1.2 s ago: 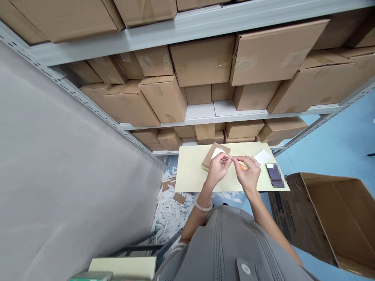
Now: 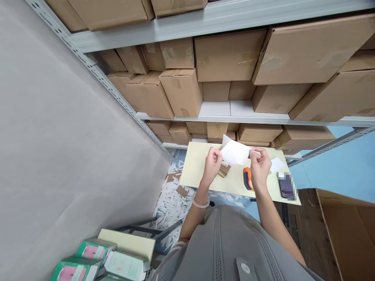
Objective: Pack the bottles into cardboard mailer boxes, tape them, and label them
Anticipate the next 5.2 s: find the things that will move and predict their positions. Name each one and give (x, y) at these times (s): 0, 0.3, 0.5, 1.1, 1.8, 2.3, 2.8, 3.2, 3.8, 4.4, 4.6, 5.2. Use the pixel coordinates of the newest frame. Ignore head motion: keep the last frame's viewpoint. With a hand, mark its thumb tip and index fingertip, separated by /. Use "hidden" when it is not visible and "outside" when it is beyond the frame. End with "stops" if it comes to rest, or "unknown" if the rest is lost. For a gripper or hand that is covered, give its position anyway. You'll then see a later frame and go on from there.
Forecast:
white adhesive label: (237, 153) (245, 151) (247, 151) (246, 148) (241, 152) (244, 154) (241, 155) (233, 160) (231, 161) (233, 167) (233, 168) (239, 178)
label backing paper: (226, 147) (221, 153) (218, 151) (151, 168) hidden hidden hidden hidden hidden hidden hidden hidden
left hand: (222, 154)/(219, 157) (212, 153)/(209, 154) (205, 152)/(202, 153) (159, 170)/(158, 171) (209, 152)/(208, 143) (234, 161)/(239, 148) (200, 152)/(197, 147) (230, 168)/(224, 149) (220, 160)/(221, 155) (230, 169)/(230, 166) (230, 171)/(227, 167) (235, 184)/(232, 180)
right hand: (252, 151)/(251, 151) (264, 149)/(264, 151) (268, 149)/(268, 151) (261, 147)/(262, 149) (255, 150)/(255, 152) (257, 152)/(257, 153) (254, 153)/(254, 153) (245, 156)/(244, 157) (252, 157)/(251, 158) (242, 160)/(243, 161) (243, 164)/(244, 164) (252, 176)/(251, 173)

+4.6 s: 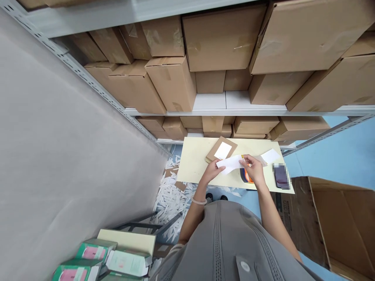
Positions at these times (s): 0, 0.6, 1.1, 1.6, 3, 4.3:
white adhesive label: (230, 164) (236, 173) (234, 165) (226, 150) (222, 150) (222, 150)
left hand: (227, 167)/(224, 163) (232, 179)/(229, 175) (230, 172)/(229, 170) (222, 156)/(219, 157) (217, 155)/(211, 151) (226, 160)/(220, 150)
right hand: (240, 160)/(241, 160) (249, 170)/(248, 167) (243, 159)/(243, 155) (232, 143)/(232, 140) (227, 142)/(228, 142) (225, 148)/(226, 142)

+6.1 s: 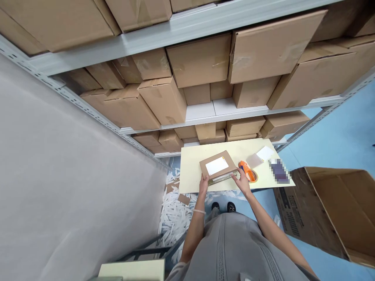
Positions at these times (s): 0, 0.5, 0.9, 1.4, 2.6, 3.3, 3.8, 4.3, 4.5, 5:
brown cardboard mailer box: (219, 167) (223, 162) (233, 168) (271, 170) outside outside outside hidden hidden hidden
white adhesive label: (217, 165) (223, 156) (234, 157) hidden hidden hidden hidden hidden hidden hidden
left hand: (209, 173)/(204, 170) (206, 163)/(203, 160) (215, 164)/(211, 159) (249, 162)/(245, 154) outside outside (355, 166)/(347, 165) (263, 161)/(256, 155) (220, 194)/(212, 182) outside
right hand: (233, 174)/(234, 168) (238, 172)/(241, 166) (251, 177)/(256, 170) (297, 189)/(308, 182) outside outside outside (345, 157)/(334, 151) (293, 155)/(283, 149) (187, 213)/(180, 204)

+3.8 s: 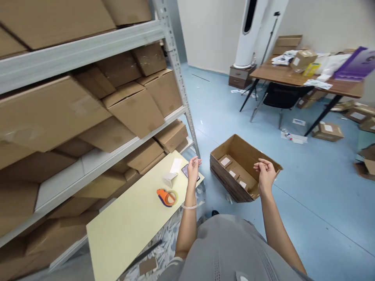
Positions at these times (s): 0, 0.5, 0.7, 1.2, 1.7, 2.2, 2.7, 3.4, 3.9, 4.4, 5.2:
green and pink bottle carton: hidden hidden outside outside outside outside outside outside outside (132, 241) (128, 228)
left hand: (197, 159)/(197, 158) (115, 219)/(120, 209) outside unknown
right hand: (261, 164)/(260, 161) (176, 165)/(175, 161) (144, 189)/(143, 183) outside unknown

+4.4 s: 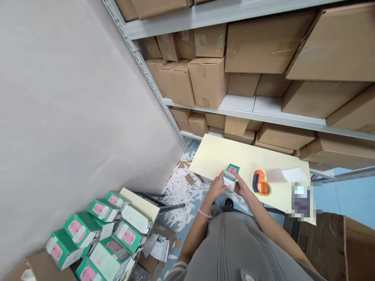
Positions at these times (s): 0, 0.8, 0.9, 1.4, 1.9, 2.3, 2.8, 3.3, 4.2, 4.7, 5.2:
green and pink bottle carton: (231, 176) (231, 166) (231, 164) stops
left hand: (229, 189)/(224, 171) (230, 166)/(226, 157) (230, 164)/(226, 155) (229, 161)/(226, 155) (226, 153)/(225, 152) (227, 156)/(231, 154) (231, 161)/(233, 153) (227, 158)/(232, 154) (228, 159)/(230, 153) (228, 163)/(229, 160) (227, 160)/(231, 154)
right hand: (233, 174)/(230, 178) (235, 163)/(231, 166) (235, 163)/(232, 167) (233, 164)/(233, 160) (234, 165)/(234, 157) (234, 165)/(232, 157) (235, 165)/(233, 158) (235, 165)/(233, 158) (234, 164)/(237, 161) (237, 165)/(229, 167) (235, 162)/(231, 163)

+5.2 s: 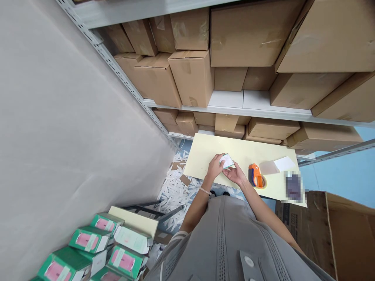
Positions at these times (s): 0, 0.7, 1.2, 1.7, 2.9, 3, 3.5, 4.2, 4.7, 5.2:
green and pink bottle carton: (227, 162) (231, 156) (227, 157) (227, 161) stops
left hand: (223, 161)/(226, 154) (220, 157)/(224, 156) (222, 156)/(224, 153) (223, 159)/(223, 154) (219, 161)/(218, 161) (219, 161)/(218, 161) (221, 161)/(222, 155) (219, 160)/(222, 154) stops
right hand: (231, 161)/(227, 163) (229, 164)/(231, 159) (228, 168)/(233, 154) (225, 167)/(231, 152) (236, 147)/(234, 155) (235, 149)/(234, 155) (233, 154)/(235, 147) (226, 162)/(225, 153) (232, 164)/(228, 155) (230, 163)/(228, 153)

